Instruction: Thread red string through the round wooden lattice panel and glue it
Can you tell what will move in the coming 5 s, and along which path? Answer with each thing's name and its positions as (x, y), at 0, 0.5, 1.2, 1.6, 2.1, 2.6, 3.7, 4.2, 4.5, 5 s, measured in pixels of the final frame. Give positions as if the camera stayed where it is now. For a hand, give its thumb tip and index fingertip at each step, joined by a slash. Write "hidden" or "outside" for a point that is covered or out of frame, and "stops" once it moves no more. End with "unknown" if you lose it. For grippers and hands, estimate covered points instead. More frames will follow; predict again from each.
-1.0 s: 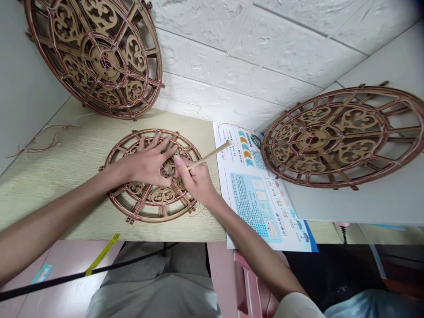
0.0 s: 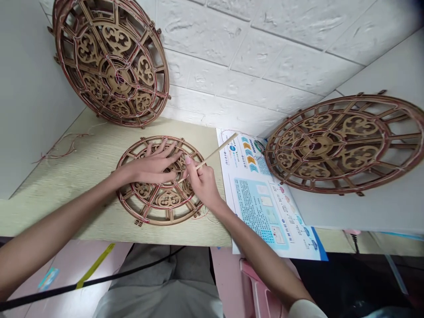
thin wooden stick: (209, 157) (242, 160) (219, 170) (206, 198) (209, 196) (193, 187) (190, 189) (186, 186) stops
left hand: (179, 174)/(183, 151) (175, 165)/(182, 153) (178, 170)/(181, 148) (176, 161)/(171, 143) (176, 163)/(174, 147) (178, 165)/(178, 150) (179, 167)/(183, 153) stops
right hand: (185, 160)/(184, 180) (211, 151)/(200, 172) (197, 161)/(201, 171) (189, 198)/(194, 196) (187, 189)/(195, 187) (187, 182)/(200, 188) (192, 181)/(184, 185) (184, 178)/(182, 183) stops

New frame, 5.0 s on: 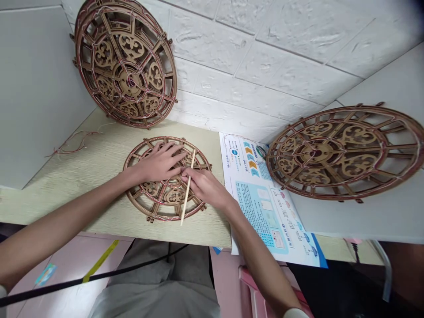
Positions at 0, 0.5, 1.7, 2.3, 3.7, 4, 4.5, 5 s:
thin wooden stick: (187, 187) (186, 187) (187, 185) (241, 164) (215, 166) (218, 165) (209, 185) (219, 168)
right hand: (185, 178)/(183, 182) (184, 179)/(183, 183) (180, 178)/(190, 182) (216, 148)/(206, 162) (187, 166)/(194, 185) (187, 166)/(194, 186) (180, 175)/(186, 189) (190, 166)/(193, 185)

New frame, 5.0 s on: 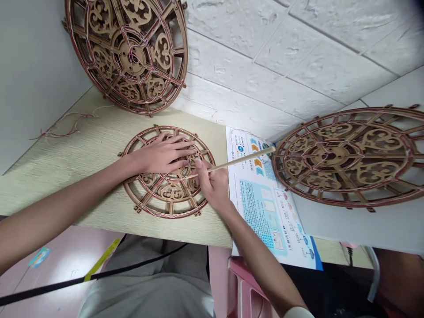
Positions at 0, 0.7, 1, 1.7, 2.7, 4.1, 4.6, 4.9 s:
thin wooden stick: (229, 164) (227, 163) (237, 165) (263, 175) (248, 168) (242, 171) (241, 170) (252, 178)
left hand: (188, 163)/(196, 152) (187, 163)/(196, 152) (188, 162)/(196, 152) (181, 173)/(195, 157) (181, 174)/(196, 154) (180, 175)/(196, 157) (179, 175)/(194, 161) (182, 176)/(193, 163)
right hand: (196, 160)/(197, 181) (193, 161)/(197, 181) (198, 161)/(199, 181) (225, 160)/(207, 175) (226, 151)/(204, 162) (220, 154)/(202, 166) (218, 155)/(201, 168) (228, 157)/(205, 165)

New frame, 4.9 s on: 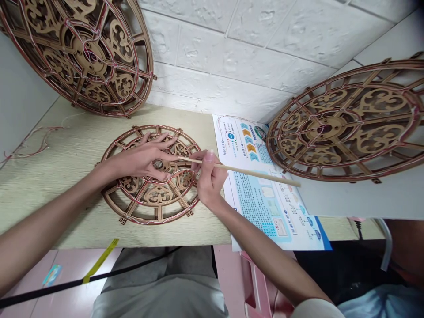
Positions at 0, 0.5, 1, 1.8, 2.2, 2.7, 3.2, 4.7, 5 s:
thin wooden stick: (237, 170) (236, 168) (231, 169) (228, 178) (223, 176) (220, 173) (219, 173) (223, 165) (219, 162)
left hand: (169, 178)/(180, 162) (169, 178)/(182, 163) (168, 180)/(176, 160) (166, 181)/(163, 183) (167, 177)/(163, 179) (165, 174)/(163, 178) (168, 179)/(162, 181) (164, 176)/(159, 178) (163, 176)/(159, 179)
right hand: (207, 152)/(188, 163) (207, 151)/(188, 161) (202, 151)/(187, 163) (198, 149)/(186, 159) (193, 149)/(185, 163) (191, 150)/(184, 164) (189, 152)/(180, 163) (184, 162)/(178, 181) (182, 163)/(177, 181)

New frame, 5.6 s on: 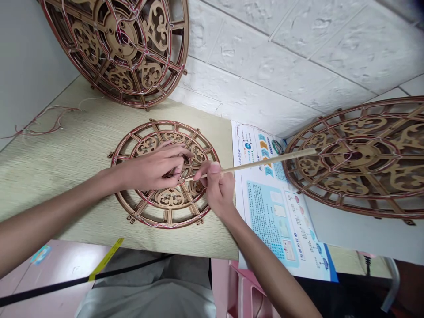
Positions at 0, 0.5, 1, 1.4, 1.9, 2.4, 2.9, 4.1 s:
thin wooden stick: (246, 165) (239, 162) (219, 154) (243, 164) (236, 160) (234, 159) (223, 155) (238, 159)
left hand: (177, 175)/(172, 178) (178, 175)/(172, 178) (178, 175)/(174, 178) (178, 175)/(171, 178) (177, 175)/(172, 179) (178, 175)/(171, 178) (177, 175)/(176, 177) (198, 167)/(197, 156)
right hand: (213, 163)/(192, 181) (204, 161)/(191, 182) (189, 160)/(188, 182) (206, 159)/(192, 181) (194, 161)/(188, 182) (197, 160)/(188, 182) (188, 160)/(184, 182) (241, 147)/(230, 132)

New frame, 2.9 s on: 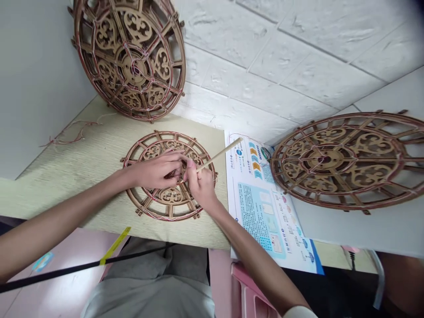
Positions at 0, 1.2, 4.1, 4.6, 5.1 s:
thin wooden stick: (213, 158) (228, 163) (219, 160) stops
pink hot glue gun: (351, 250) (351, 250) (351, 250) (363, 240) outside
left hand: (178, 177)/(177, 179) (195, 169)/(194, 161) unknown
right hand: (188, 163)/(184, 182) (233, 154)/(223, 141) (399, 261)/(385, 255) (357, 224)/(363, 234) outside/(401, 306)

